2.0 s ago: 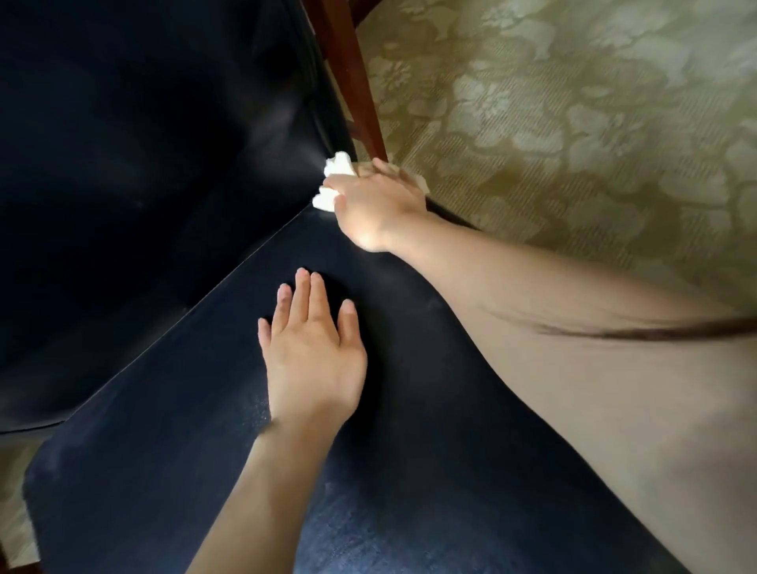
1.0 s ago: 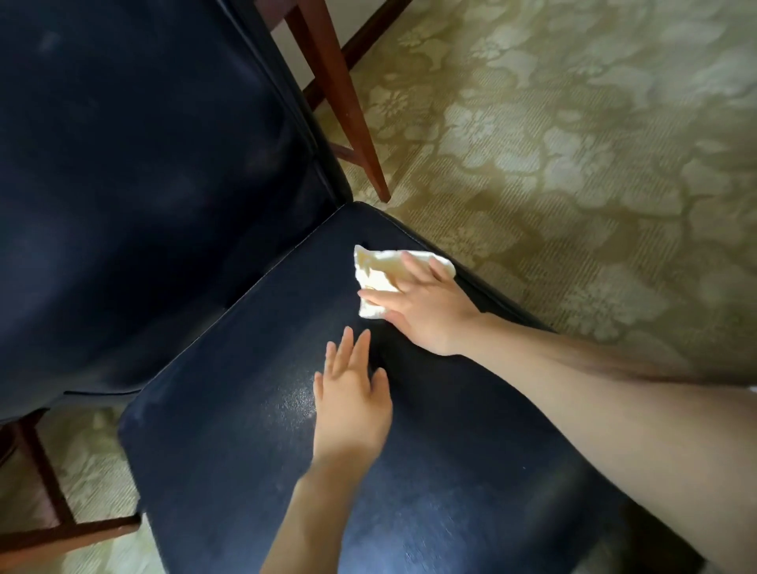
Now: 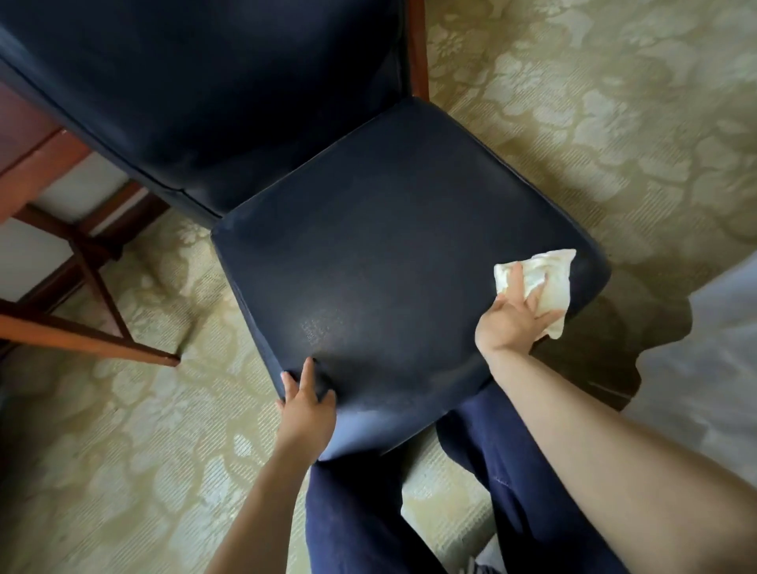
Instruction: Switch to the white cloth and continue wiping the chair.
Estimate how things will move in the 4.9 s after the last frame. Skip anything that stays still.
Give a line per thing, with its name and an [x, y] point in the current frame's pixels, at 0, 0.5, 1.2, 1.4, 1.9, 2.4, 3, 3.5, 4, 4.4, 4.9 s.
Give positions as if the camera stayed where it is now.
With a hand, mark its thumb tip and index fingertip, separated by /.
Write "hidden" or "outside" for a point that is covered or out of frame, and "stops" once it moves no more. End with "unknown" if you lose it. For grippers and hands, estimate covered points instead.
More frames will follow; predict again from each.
white cleaning cloth: [538, 284] [356, 365] [344, 324] [374, 205] outside hidden outside outside outside hidden hidden
black leather swivel chair: [325, 178] [325, 178] [325, 178] [325, 178] [325, 178] [325, 178] [210, 163] [253, 174] [320, 126] [349, 103] [436, 213]
left hand: [327, 391]/[311, 354] [306, 381]/[291, 350] [304, 310]/[298, 294] [325, 198]/[314, 183] outside unknown
right hand: [501, 299]/[514, 263] [349, 413]/[326, 376] [373, 332]/[341, 350] [400, 222]/[371, 236] outside unknown

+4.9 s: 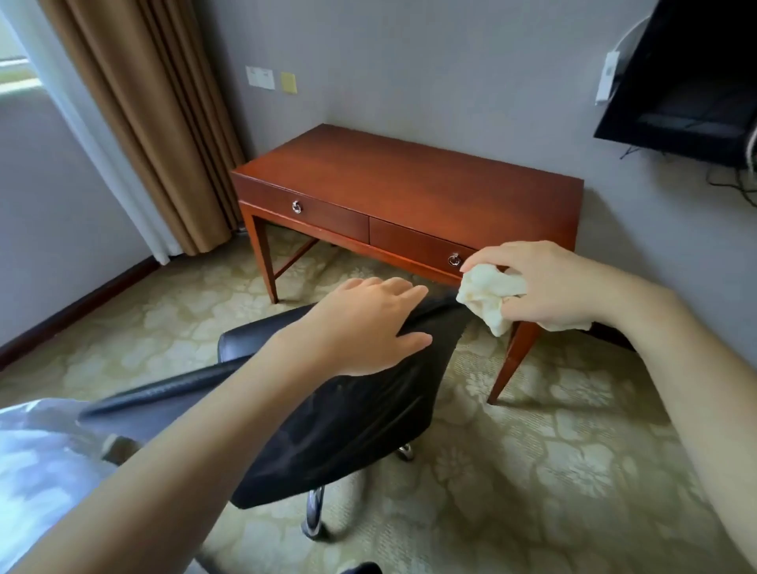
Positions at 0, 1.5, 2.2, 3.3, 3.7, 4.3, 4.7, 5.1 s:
white cleaning cloth: [490, 295] [323, 435] [471, 323] [443, 298] [400, 329] [436, 301] [272, 458] [434, 312]
black leather swivel chair: [331, 408] [292, 450] [366, 411] [373, 405] [369, 412] [366, 422] [376, 415] [369, 415]
left hand: [437, 329]/[435, 286] [258, 415]/[255, 376] [368, 329]/[346, 297] [359, 355]/[326, 341] [338, 362]/[317, 354] [340, 364]/[310, 345] [316, 370]/[302, 357] [311, 372]/[297, 352]
right hand: [499, 309]/[457, 275] [335, 454]/[290, 417] [475, 327]/[465, 302] [437, 315]/[434, 291] [390, 335]/[396, 335] [426, 316]/[424, 301] [288, 443]/[268, 448] [431, 322]/[435, 311]

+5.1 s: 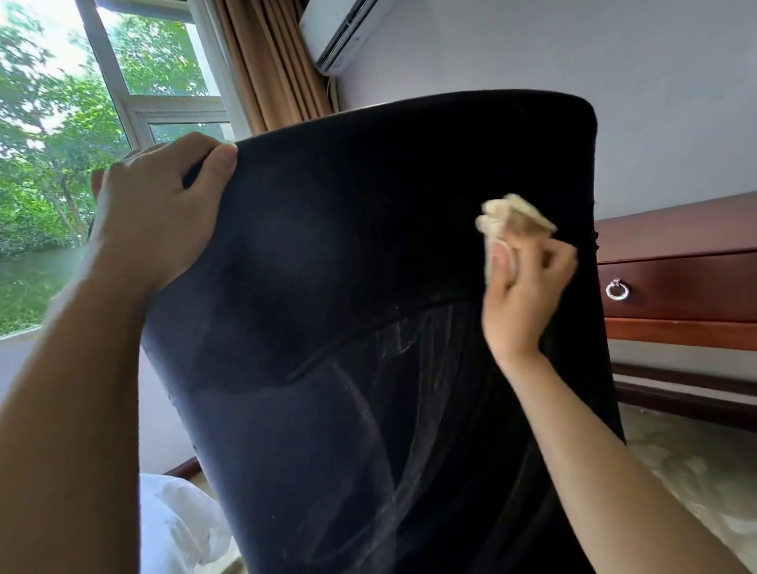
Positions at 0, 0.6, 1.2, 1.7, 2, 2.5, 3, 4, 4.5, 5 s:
white cleaning cloth: [510, 224] [358, 290] [273, 425] [263, 472] outside [228, 514] outside [342, 361] outside [412, 412]
black leather swivel chair: [384, 355] [381, 374] [393, 355] [391, 394] [385, 405] [383, 417] [389, 412] [406, 400] stops
left hand: [223, 137]/[235, 153] [201, 204]/[162, 150] [205, 448]/[228, 458] [213, 486]/[228, 455] [214, 486]/[220, 454] [177, 482]/[219, 455] [215, 490]/[221, 458] [354, 530]/[303, 476] [349, 531]/[300, 474] [349, 523]/[297, 476]
right hand: [507, 240]/[514, 228] [361, 306]/[344, 288] [291, 411]/[288, 421] [289, 480]/[282, 490] outside [246, 495]/[236, 502] outside [370, 355]/[350, 350] outside [435, 398]/[411, 400]

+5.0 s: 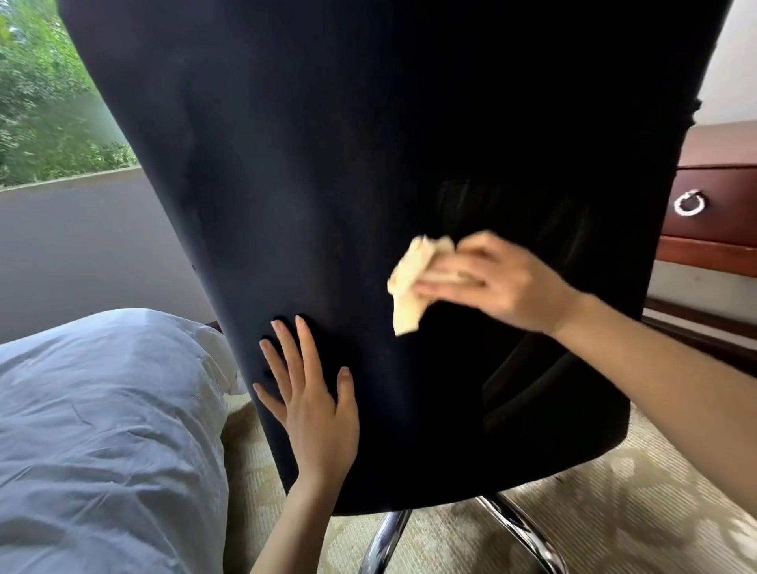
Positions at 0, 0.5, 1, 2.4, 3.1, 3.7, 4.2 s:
white cleaning cloth: [416, 278] [427, 316] [496, 467] [459, 390] [514, 396] [547, 346] [550, 153]
left hand: [340, 367]/[295, 317] [340, 358]/[292, 317] [480, 369]/[462, 311] [395, 358]/[371, 314] [437, 337]/[407, 285] [428, 336]/[402, 286] [393, 335]/[370, 286]
right hand: [443, 269]/[417, 264] [450, 325]/[431, 323] [513, 461]/[512, 469] [479, 388]/[468, 392] [541, 402]/[521, 402] [577, 333]/[549, 333] [593, 149]/[561, 143]

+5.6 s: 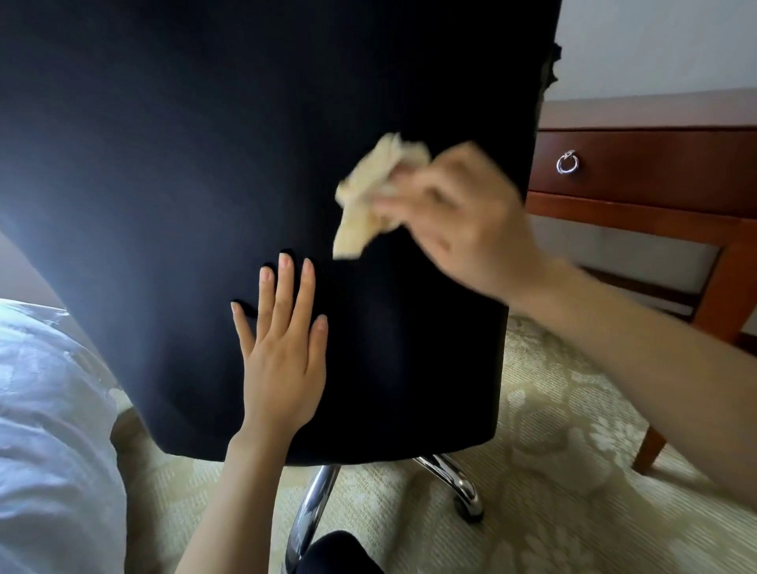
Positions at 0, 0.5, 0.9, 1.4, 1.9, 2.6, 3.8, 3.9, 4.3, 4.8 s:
white cleaning cloth: [375, 192] [427, 446] [313, 439] [335, 437] [444, 374] hidden outside outside hidden hidden
black leather swivel chair: [284, 207] [284, 207] [284, 207] [284, 207] [284, 207] hidden hidden outside hidden hidden
left hand: [317, 314]/[297, 261] [318, 314]/[298, 261] [315, 317]/[303, 260] [310, 321]/[295, 261] [348, 308]/[324, 257] outside outside outside unknown
right hand: [409, 188]/[381, 187] [442, 449]/[433, 456] [328, 436]/[332, 447] [363, 439]/[343, 447] [467, 355]/[451, 364] outside outside outside unknown

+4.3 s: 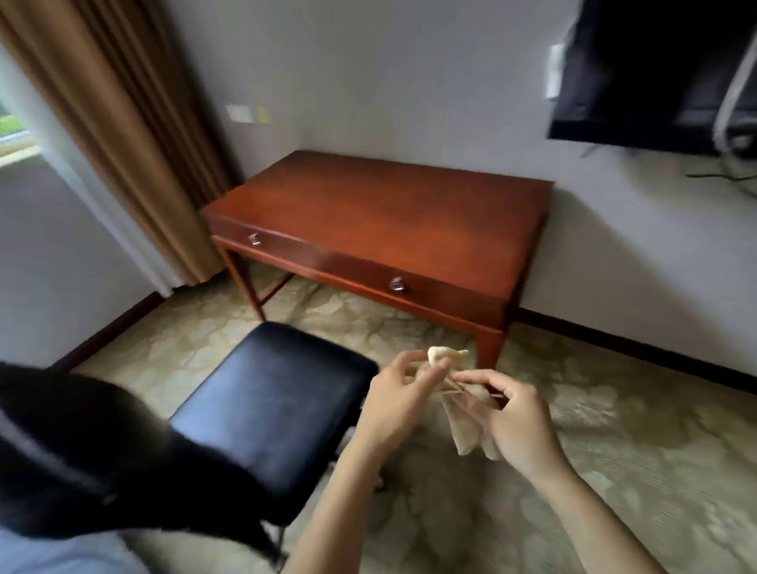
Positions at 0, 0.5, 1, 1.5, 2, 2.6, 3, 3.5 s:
white cleaning cloth: [459, 400] outside outside hidden hidden hidden hidden hidden
left hand: [471, 360]/[464, 362] outside unknown
right hand: [470, 394]/[470, 378] outside unknown

